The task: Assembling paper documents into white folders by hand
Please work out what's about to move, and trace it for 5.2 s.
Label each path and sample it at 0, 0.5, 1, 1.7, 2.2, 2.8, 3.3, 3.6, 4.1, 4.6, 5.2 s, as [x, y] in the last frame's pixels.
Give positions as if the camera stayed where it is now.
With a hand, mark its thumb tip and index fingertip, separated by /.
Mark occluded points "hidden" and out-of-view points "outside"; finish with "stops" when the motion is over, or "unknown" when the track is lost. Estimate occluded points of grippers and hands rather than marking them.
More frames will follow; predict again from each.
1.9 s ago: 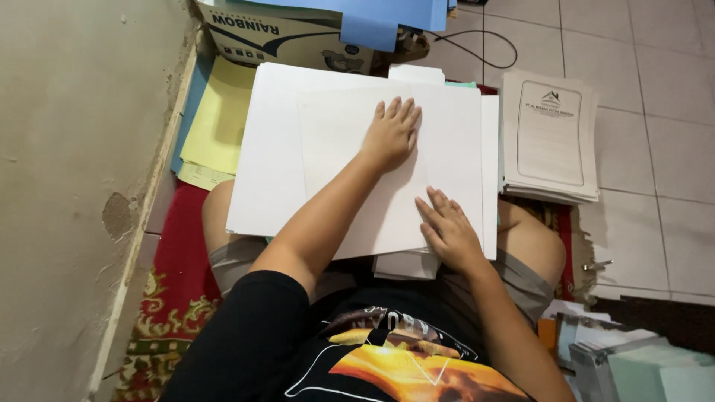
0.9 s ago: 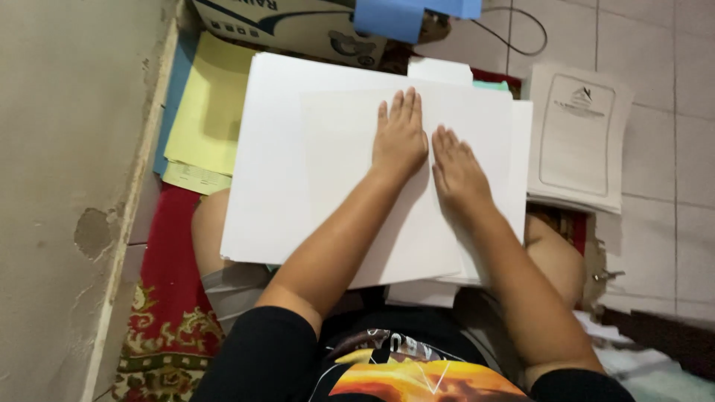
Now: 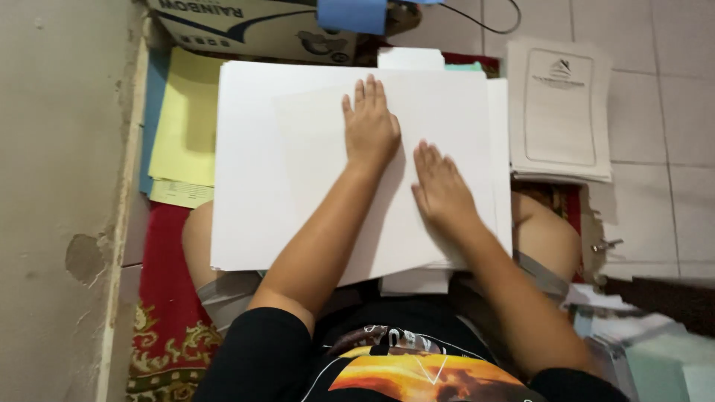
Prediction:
white folder with house logo: [355, 184] [356, 180] [358, 181] [355, 175] [355, 182] [359, 174] [355, 177] [364, 184] [385, 154] [464, 152] [568, 123]
left hand: [387, 116]/[379, 82] [410, 112]/[402, 81] [389, 99]/[369, 63] [425, 172]/[428, 140] [420, 86]/[413, 57] [395, 172]/[384, 140] [384, 169]/[375, 137] [379, 178]/[383, 147] [380, 239]/[367, 203] [451, 260]/[433, 224] [428, 265]/[445, 221]
right hand: [412, 186]/[416, 151] [426, 236]/[430, 199] [392, 98]/[390, 64] [422, 240]/[432, 204] [423, 248]/[431, 211] [406, 175]/[419, 137] [429, 248]/[451, 216] [438, 232]/[433, 206] [410, 301]/[398, 278] [518, 226]/[531, 213] [558, 163]/[555, 167]

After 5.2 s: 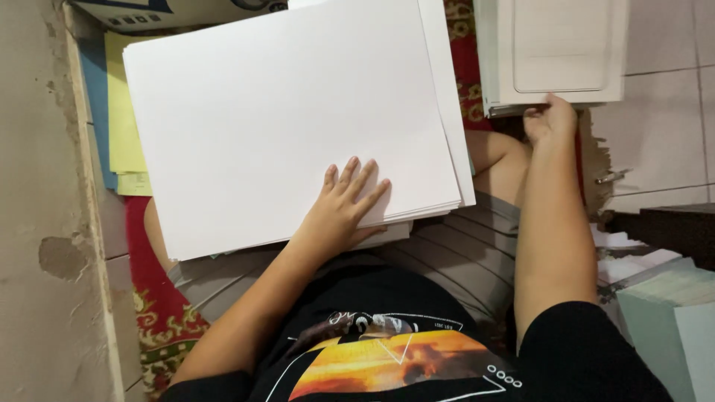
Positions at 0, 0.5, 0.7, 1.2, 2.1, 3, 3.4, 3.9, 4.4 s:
white folder with house logo: [559, 39] [544, 24] stops
white folder with yellow emblem: [296, 128] [296, 128] [296, 128] [279, 141] [285, 163] [308, 160] [309, 150] [316, 148] [304, 153]
left hand: [383, 230]/[391, 182] [386, 223]/[372, 173] [364, 201]/[361, 174] [329, 189]/[338, 176] [285, 236]/[292, 225] [366, 123]/[367, 96] [347, 96]/[332, 54] [336, 92]/[328, 50] [368, 149]/[375, 112]
right hand: [549, 91]/[548, 96] [469, 167]/[462, 158] [435, 180]/[446, 167] [443, 173]/[462, 163] [526, 164]/[538, 170] [370, 218]/[376, 182] [359, 151]/[363, 111] [341, 98]/[335, 59] [367, 176]/[369, 137]

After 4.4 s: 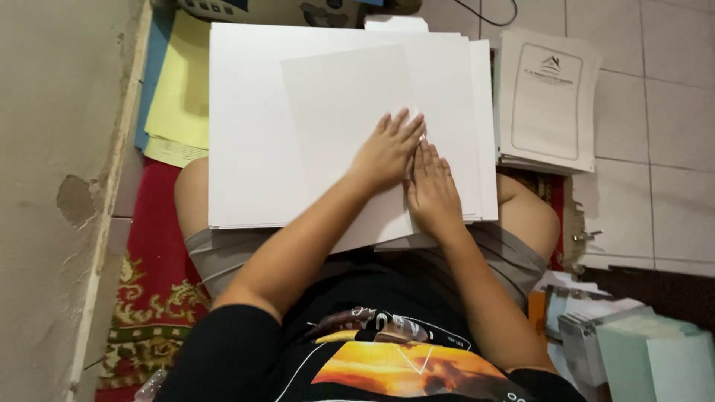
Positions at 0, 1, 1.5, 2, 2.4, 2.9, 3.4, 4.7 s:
left hand: [412, 159]/[424, 130] [394, 50]/[387, 23] [416, 83]/[412, 54] [422, 107]/[419, 78] [408, 63]/[402, 30] [406, 66]/[399, 34] [424, 130]/[423, 98] [405, 75]/[403, 45]
right hand: [406, 182]/[415, 149] [379, 74]/[385, 32] [414, 197]/[425, 162] [412, 197]/[424, 162] [396, 141]/[407, 102] [395, 98]/[404, 68] [414, 199]/[426, 167] [399, 127]/[409, 93]

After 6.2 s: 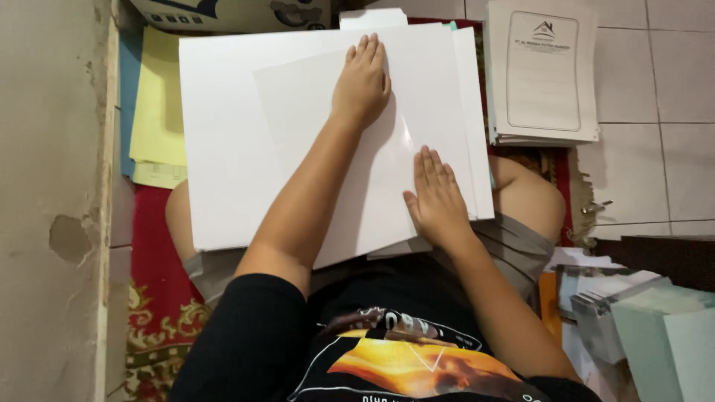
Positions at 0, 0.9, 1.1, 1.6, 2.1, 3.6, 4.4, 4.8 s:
white folder with yellow emblem: [344, 154] [343, 157] [344, 161] [339, 164] [350, 154] [435, 112] [450, 103] [602, 55]
left hand: [385, 75]/[381, 41] [384, 69]/[376, 37] [375, 64]/[371, 37] [376, 69]/[370, 40] [415, 155]/[413, 120] [379, 242]/[392, 210] [419, 171]/[418, 157] [423, 114]/[426, 113]
right hand: [406, 192]/[418, 154] [390, 157]/[399, 116] [368, 89]/[371, 43] [404, 192]/[408, 152] [408, 205]/[415, 168] [496, 195]/[499, 167] [514, 196]/[525, 203] [578, 128]/[583, 134]

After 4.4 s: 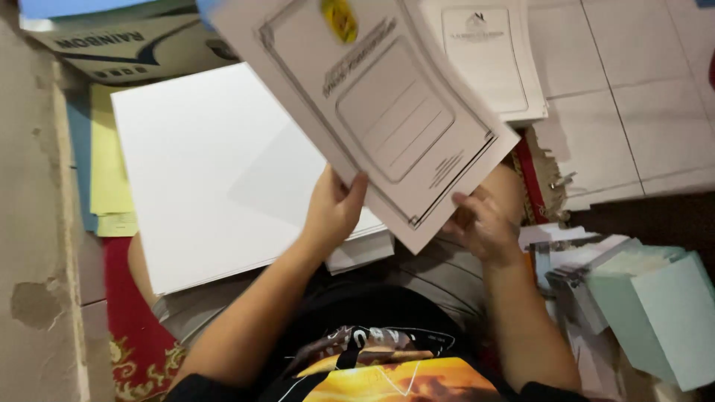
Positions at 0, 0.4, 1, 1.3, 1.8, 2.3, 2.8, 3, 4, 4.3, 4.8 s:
white folder with yellow emblem: [374, 106] [523, 33] [482, 57] stops
white folder with yellow emblem: [246, 179] [246, 179] [246, 179] [246, 179] [246, 179] [287, 150] [289, 164] [283, 162] [302, 161] stops
left hand: [355, 177]/[354, 163] [350, 121]/[356, 119] [355, 138]/[356, 132] [355, 137]/[355, 128] [333, 122]/[342, 118] [285, 142]/[303, 135] [143, 178]/[145, 153] [246, 146]/[232, 118] [311, 108]/[295, 75] [304, 104]/[294, 71] [296, 108]/[288, 76]
right hand: [450, 185]/[461, 190] [516, 106]/[522, 111] [474, 132]/[471, 125] [396, 192]/[411, 166] [403, 172]/[424, 151] [424, 173]/[429, 148] [352, 189]/[350, 155] [350, 201]/[351, 162] [308, 107]/[302, 74] [360, 203]/[366, 163] [279, 78]/[282, 47]

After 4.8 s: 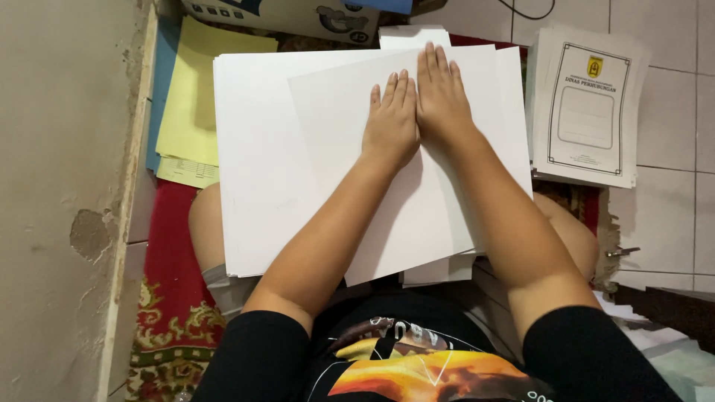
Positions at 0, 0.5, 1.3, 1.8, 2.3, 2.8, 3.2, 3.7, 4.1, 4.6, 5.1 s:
white folder with yellow emblem: [382, 165] [378, 165] [376, 174] [372, 163] [367, 163] [369, 162] [379, 160] [407, 150] [452, 77] [447, 142] [644, 118]
left hand: [409, 115]/[410, 79] [431, 125]/[427, 86] [437, 78]/[436, 48] [446, 95]/[441, 58] [454, 111]/[446, 74] [444, 171]/[443, 134] [400, 209]/[403, 170] [394, 218]/[407, 183] [419, 226]/[416, 183] [452, 221]/[458, 198] [481, 149]/[486, 139]
right hand: [412, 83]/[422, 51] [436, 208]/[449, 170] [430, 103]/[438, 65] [444, 228]/[463, 191] [442, 227]/[460, 189] [443, 226]/[460, 190] [442, 230]/[453, 211] [481, 227]/[480, 208] [488, 269]/[478, 251] [526, 262]/[525, 242] [600, 189]/[609, 188]

